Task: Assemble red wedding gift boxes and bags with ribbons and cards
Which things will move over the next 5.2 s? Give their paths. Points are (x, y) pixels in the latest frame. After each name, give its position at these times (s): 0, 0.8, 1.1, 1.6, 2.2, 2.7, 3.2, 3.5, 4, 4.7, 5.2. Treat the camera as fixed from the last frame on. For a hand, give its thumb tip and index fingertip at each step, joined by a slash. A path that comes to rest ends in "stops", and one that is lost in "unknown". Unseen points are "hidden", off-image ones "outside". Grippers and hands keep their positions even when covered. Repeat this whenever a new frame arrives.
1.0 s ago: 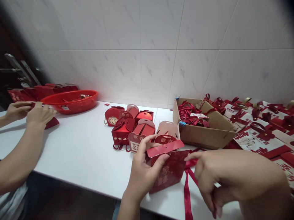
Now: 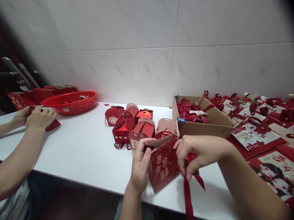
red gift bag with gold characters: (164, 164) (166, 166) (166, 167) (165, 166) (166, 171) (164, 163) (165, 163) (166, 165) (167, 167) (166, 168) (157, 213)
red strap handle with flower end: (184, 163) (163, 144) (162, 145) (164, 144) (161, 151) (162, 153) (161, 152) (160, 154) (154, 144) (150, 154) (130, 192)
left hand: (149, 148)/(154, 143) (155, 154)/(159, 150) (155, 154)/(158, 150) (154, 153)/(156, 150) (161, 155)/(157, 162) (160, 162)/(158, 174) (159, 161)/(156, 173) (159, 163)/(155, 175) (165, 156)/(152, 158) (139, 160)/(139, 170) (115, 171)/(102, 176)
right hand: (189, 188)/(185, 182) (173, 154)/(171, 152) (169, 152)/(166, 152) (177, 153)/(175, 156) (167, 153)/(167, 156) (170, 155)/(171, 156) (169, 154)/(172, 157) (166, 154)/(170, 152) (158, 145)/(174, 148) (163, 140)/(176, 143) (159, 206)/(171, 198)

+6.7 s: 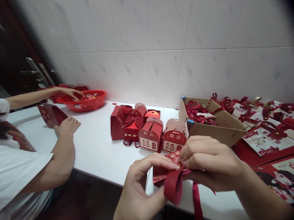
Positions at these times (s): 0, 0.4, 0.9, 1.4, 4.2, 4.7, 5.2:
red gift bag with gold characters: (172, 168) (172, 162) (173, 160) (174, 165) hidden hidden hidden
red strap handle with flower end: (173, 186) (167, 181) (168, 180) (162, 164) hidden hidden hidden
left hand: (173, 182)/(176, 173) (174, 174)/(177, 175) (175, 172)/(178, 174) (169, 162)/(172, 159) unknown
right hand: (184, 175)/(189, 176) (183, 176)/(175, 163) (184, 172)/(183, 167) (178, 162)/(184, 167) unknown

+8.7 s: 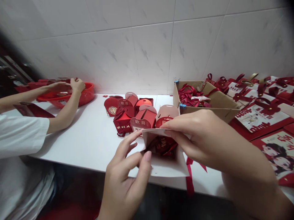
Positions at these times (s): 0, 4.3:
red gift bag with gold characters: (163, 152) (145, 131)
left hand: (149, 158)/(152, 171) (134, 143)/(145, 132)
right hand: (175, 131)/(177, 143) (175, 130)/(166, 102)

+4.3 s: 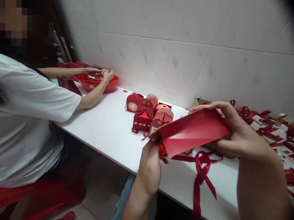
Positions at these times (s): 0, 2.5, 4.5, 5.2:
red gift bag with gold characters: (192, 131) (186, 138) hidden (190, 140)
red candy packet: (163, 151) (173, 160) (142, 131) (152, 134)
left hand: (163, 140)/(174, 133) (171, 168)/(161, 137) (140, 135)/(145, 133) (149, 139)/(159, 133)
right hand: (205, 140)/(206, 113) (206, 146)/(195, 117) unknown

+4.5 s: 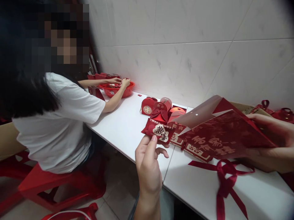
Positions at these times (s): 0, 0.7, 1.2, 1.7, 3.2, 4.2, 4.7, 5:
red gift bag with gold characters: hidden (209, 144) (202, 147) (199, 159) (199, 163) (198, 156) stops
red candy packet: (159, 132) (169, 135) (175, 138) (193, 161) hidden hidden hidden hidden
left hand: (157, 136)/(162, 134) (167, 140)/(176, 134) (174, 148)/(178, 132) (195, 171)/(199, 143) (182, 143)/(190, 145) (187, 143)/(191, 148) stops

